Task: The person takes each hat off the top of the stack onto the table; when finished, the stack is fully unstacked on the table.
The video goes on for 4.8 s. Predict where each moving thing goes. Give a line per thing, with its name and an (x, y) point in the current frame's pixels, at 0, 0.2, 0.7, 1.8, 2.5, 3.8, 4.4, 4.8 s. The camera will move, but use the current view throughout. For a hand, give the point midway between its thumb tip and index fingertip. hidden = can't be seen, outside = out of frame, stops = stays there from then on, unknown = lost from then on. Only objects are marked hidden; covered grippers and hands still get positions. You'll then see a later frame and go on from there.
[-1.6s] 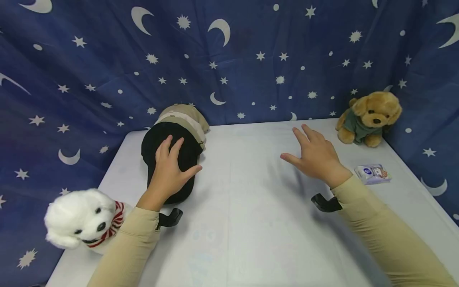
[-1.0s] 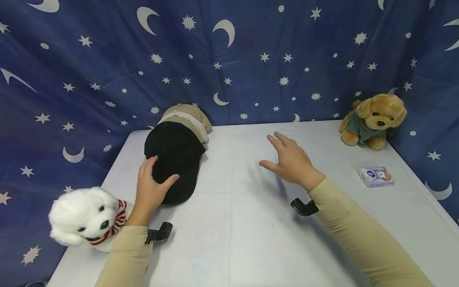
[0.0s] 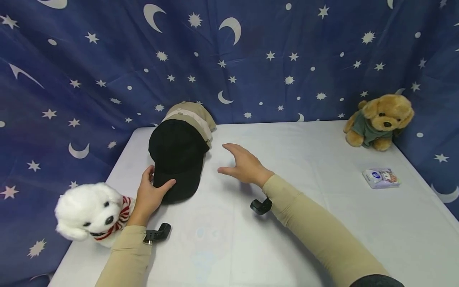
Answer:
plain black cap: (178, 157) (178, 156) (181, 156) (182, 156) (179, 157) (222, 143) (249, 151) (266, 157)
left hand: (162, 171) (163, 172) (169, 173) (169, 175) (165, 175) (199, 172) (221, 177) (234, 181)
right hand: (221, 157) (214, 158) (203, 152) (193, 143) (194, 141) (241, 121) (264, 125) (278, 129)

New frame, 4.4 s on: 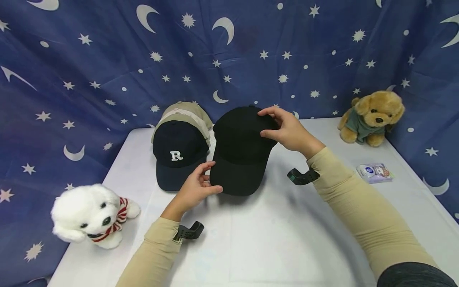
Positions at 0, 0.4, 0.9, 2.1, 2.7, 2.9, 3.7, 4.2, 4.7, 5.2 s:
plain black cap: (242, 149) (258, 154) (272, 152) (305, 134) (311, 128) stops
left hand: (217, 176) (230, 180) (246, 179) (287, 162) (294, 154) (297, 152) (302, 152) (304, 155) (308, 156) (289, 146)
right hand: (258, 124) (272, 127) (285, 122) (317, 105) (325, 99) (327, 97) (327, 98) (325, 101) (325, 103) (322, 107)

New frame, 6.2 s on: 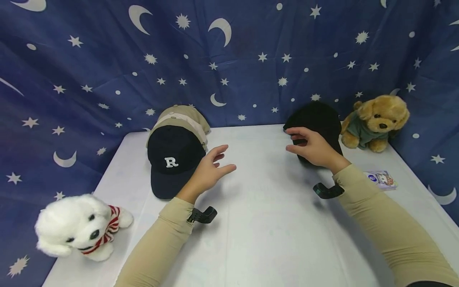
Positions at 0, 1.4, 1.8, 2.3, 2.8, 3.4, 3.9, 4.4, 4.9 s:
navy cap with white R: (174, 160) (174, 160) (175, 160) (175, 161) (173, 164) (173, 166) (180, 161) (195, 156) (215, 153)
left hand: (231, 155) (155, 167) (155, 172) unknown
right hand: (286, 139) (215, 146) (202, 148) (192, 149) (187, 147) (185, 152) (193, 144) (208, 138) (230, 136)

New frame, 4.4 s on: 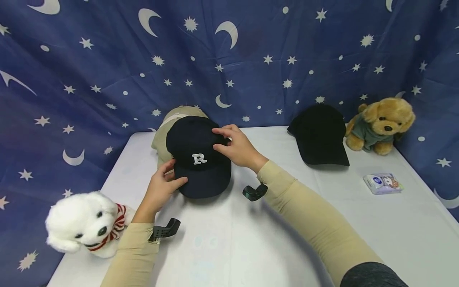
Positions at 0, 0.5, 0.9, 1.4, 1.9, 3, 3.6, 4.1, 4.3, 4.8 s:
navy cap with white R: (200, 156) (220, 153) (234, 150) (251, 145) (264, 141) (270, 136) (267, 135) (270, 136) (272, 137) (276, 142)
left hand: (180, 168) (200, 164) (215, 161) (232, 155) (244, 149) (252, 143) (252, 145) (255, 144) (257, 145) (260, 149)
right hand: (213, 139) (236, 137) (251, 134) (270, 130) (282, 124) (289, 118) (285, 118) (287, 118) (290, 117) (294, 123)

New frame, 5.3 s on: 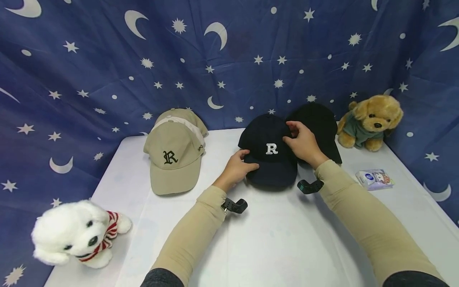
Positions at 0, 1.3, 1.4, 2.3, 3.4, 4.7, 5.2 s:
navy cap with white R: (270, 149) (264, 140) (265, 140) (265, 136) stops
left hand: (253, 157) (251, 152) (251, 152) (251, 148) (252, 150) (203, 163) (180, 168)
right hand: (285, 130) (277, 123) (277, 124) (285, 129) (296, 135) (278, 157) (259, 159)

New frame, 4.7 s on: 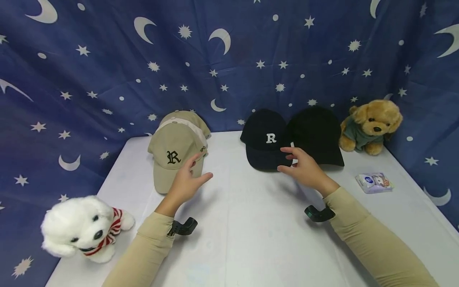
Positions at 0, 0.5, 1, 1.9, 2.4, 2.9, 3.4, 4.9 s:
left hand: (205, 163) (183, 167) (165, 168) (159, 171) (160, 170) (160, 172) (160, 174) (163, 175)
right hand: (279, 158) (260, 160) (243, 159) (212, 153) (206, 148) (207, 145) (194, 144) (186, 140)

